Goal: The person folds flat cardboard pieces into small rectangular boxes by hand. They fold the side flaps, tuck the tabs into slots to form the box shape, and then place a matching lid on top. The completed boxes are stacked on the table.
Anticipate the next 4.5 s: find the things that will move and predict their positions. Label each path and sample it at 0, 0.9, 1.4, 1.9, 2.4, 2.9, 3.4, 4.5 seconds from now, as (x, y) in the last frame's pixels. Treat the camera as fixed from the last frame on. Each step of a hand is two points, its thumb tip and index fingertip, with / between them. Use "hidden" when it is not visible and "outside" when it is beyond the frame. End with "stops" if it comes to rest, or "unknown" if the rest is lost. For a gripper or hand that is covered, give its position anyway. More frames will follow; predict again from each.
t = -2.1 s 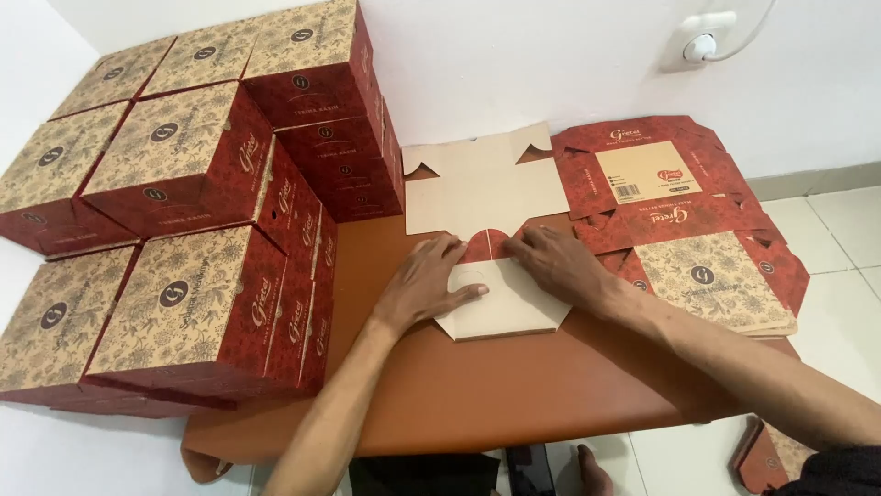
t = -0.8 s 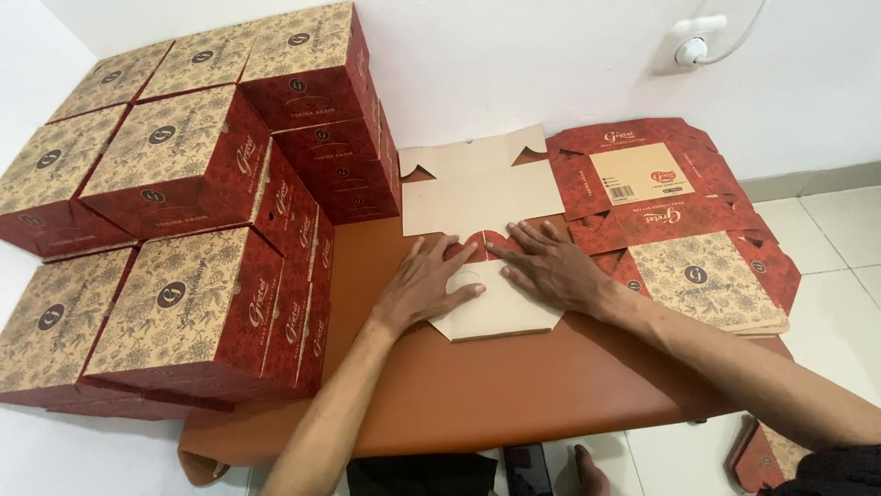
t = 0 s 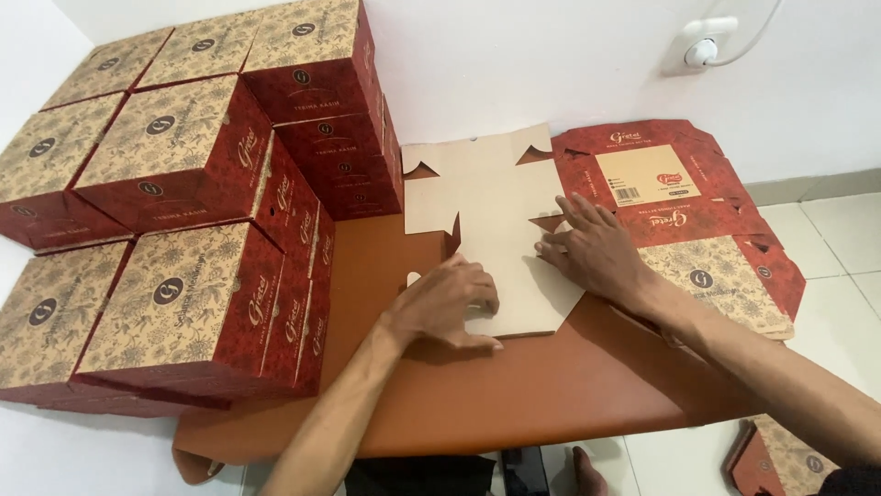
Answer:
red and tan cardboard box blank: (489, 231) (491, 233) (503, 241) (510, 237) (486, 252) stops
left hand: (496, 344)/(489, 320) (464, 249)/(446, 256) (390, 266)/(435, 223) (458, 240)/(429, 202) (442, 253)/(411, 223) (486, 271)/(476, 236) (492, 285)/(475, 241) (492, 283)/(475, 240)
right hand: (538, 250)/(547, 241) (552, 335)/(546, 325) (575, 196)/(575, 179) (554, 197)/(581, 130) (504, 281)/(505, 236) (501, 285)/(499, 245) (546, 227)/(537, 209) (542, 188)/(534, 195)

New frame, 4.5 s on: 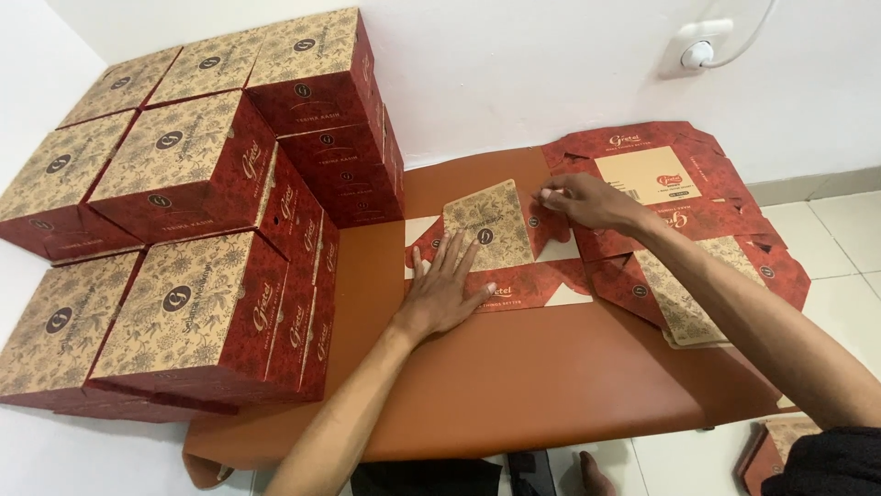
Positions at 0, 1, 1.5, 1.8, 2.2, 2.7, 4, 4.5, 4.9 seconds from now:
red and tan cardboard box blank: (491, 255) (492, 256) (488, 258) (487, 259) (489, 255) (491, 269) (490, 284) (478, 297) (475, 303)
left hand: (493, 288)/(476, 245) (495, 287)/(476, 246) (491, 284)/(475, 242) (474, 290)/(436, 218) (452, 268)/(423, 195) (419, 257)/(439, 269) (481, 300)/(469, 296) (460, 292)/(454, 288) (462, 292)/(459, 283)
right hand: (542, 193)/(534, 200) (531, 222)/(525, 201) (488, 282)/(496, 234) (492, 284)/(498, 225) (526, 258)/(522, 179) (546, 189)/(543, 229) (506, 277)/(505, 243) (510, 298)/(527, 281) (504, 301)/(495, 275)

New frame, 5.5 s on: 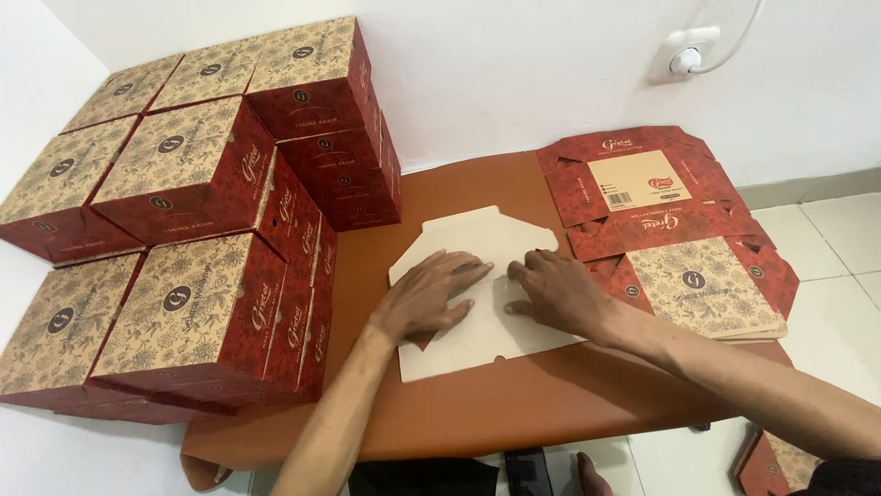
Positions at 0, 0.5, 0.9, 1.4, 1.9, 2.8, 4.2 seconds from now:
red and tan cardboard box blank: (485, 292) (491, 273) (491, 261) (492, 255) (486, 255) stops
left hand: (469, 304)/(488, 270) (464, 259)/(463, 239) (482, 293)/(484, 266) (488, 286)/(486, 258) (483, 283)/(484, 258) (456, 259)/(456, 270) (451, 356)/(487, 285)
right hand: (514, 307)/(512, 274) (529, 294)/(535, 246) (540, 241)/(528, 221) (550, 276)/(551, 251) (526, 306)/(495, 274) (550, 313)/(527, 299) (550, 316)/(502, 314)

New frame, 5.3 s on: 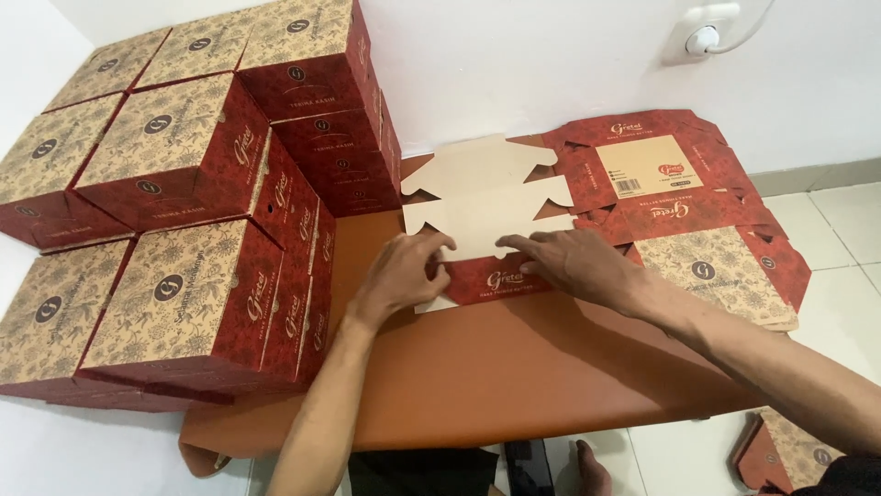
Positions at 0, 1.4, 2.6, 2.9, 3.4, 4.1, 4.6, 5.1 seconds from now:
red and tan cardboard box blank: (489, 231) (490, 231) (496, 255) (487, 254) (488, 259) stops
left hand: (441, 275)/(453, 255) (485, 304)/(484, 256) (468, 385)/(494, 321) (467, 382)/(493, 320) (468, 374)/(494, 324) (425, 248)/(431, 244) (426, 238)/(425, 239) (450, 271)/(453, 252)
right hand: (523, 266)/(505, 243) (549, 229)/(531, 222) (548, 232)/(530, 218) (535, 222)/(507, 211) (523, 300)/(506, 277) (536, 319)/(503, 277) stops

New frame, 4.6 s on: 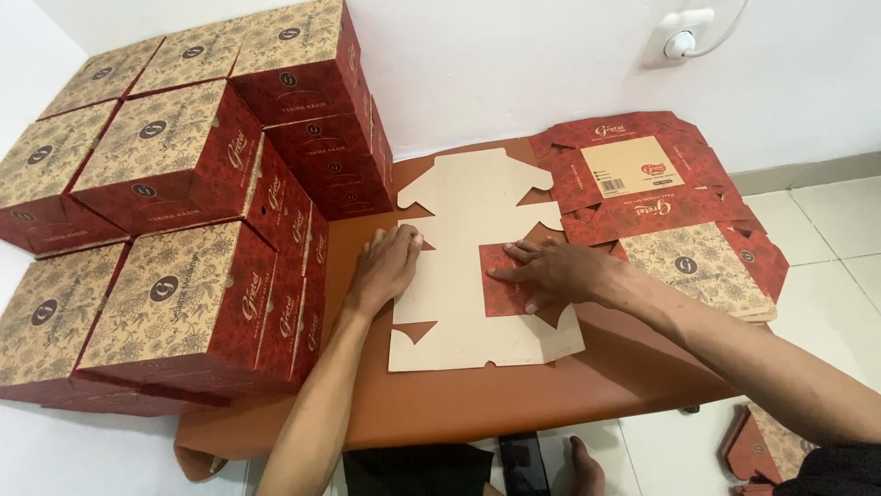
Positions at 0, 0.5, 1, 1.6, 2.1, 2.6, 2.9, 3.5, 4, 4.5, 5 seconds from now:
red and tan cardboard box blank: (478, 262) (479, 262) (481, 262) (482, 260) (481, 261) (479, 264) (481, 263) (508, 236) (537, 216) (534, 215) (537, 230)
left hand: (417, 239)/(417, 240) (442, 270)/(445, 252) (451, 317)/(441, 259) (476, 281)/(454, 230) (462, 277)/(449, 230) (466, 285)/(451, 232) (463, 288)/(451, 232) (457, 262)/(449, 198) (442, 305)/(483, 260) (467, 266)/(459, 267) (463, 261)/(451, 269)
right hand: (527, 313)/(494, 277) (528, 312)/(495, 278) (519, 295)/(493, 274) (533, 215)/(525, 199) (528, 219)/(518, 204) (530, 190)/(523, 176) (518, 211)/(510, 188) (581, 177)/(544, 183) (544, 253)/(529, 210) (517, 251)/(505, 247) (504, 258)/(496, 256)

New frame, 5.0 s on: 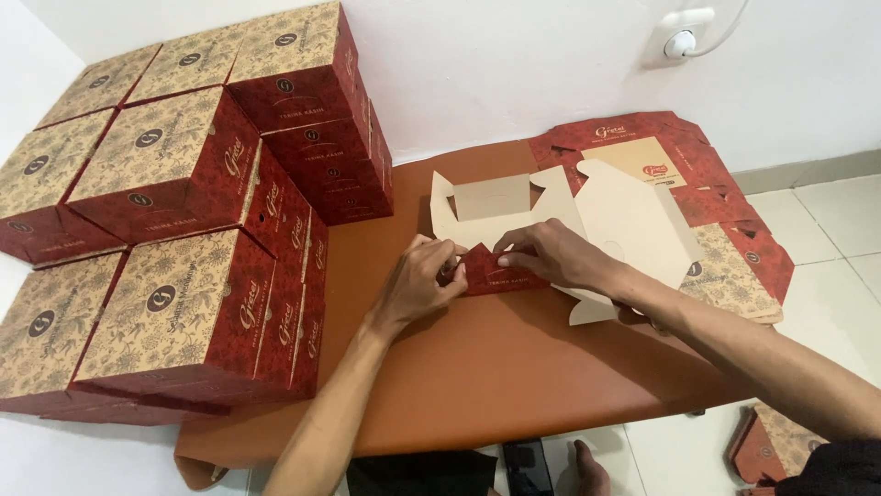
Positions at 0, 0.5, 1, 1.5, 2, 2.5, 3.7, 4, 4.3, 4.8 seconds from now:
red and tan cardboard box blank: (537, 234) (539, 234) (537, 234) (534, 231) (521, 226) (510, 221) (487, 224) (476, 241) (479, 242) (479, 255)
left hand: (462, 267)/(450, 275) (470, 274)/(464, 254) (487, 278)/(485, 257) (467, 262)/(467, 253) (464, 260)/(462, 251) (469, 264)/(468, 254) (479, 272)/(473, 269) (396, 229)/(412, 227) (406, 238)/(414, 224) (482, 301)/(485, 291)
right hand: (504, 262)/(495, 260) (495, 266)/(492, 267) (504, 277)/(491, 264) (604, 317)/(541, 245) (559, 263)/(560, 260) (521, 244)/(520, 240) (494, 270)/(507, 274) (512, 269)/(527, 267) (543, 229)/(541, 229) (538, 214)/(512, 223)

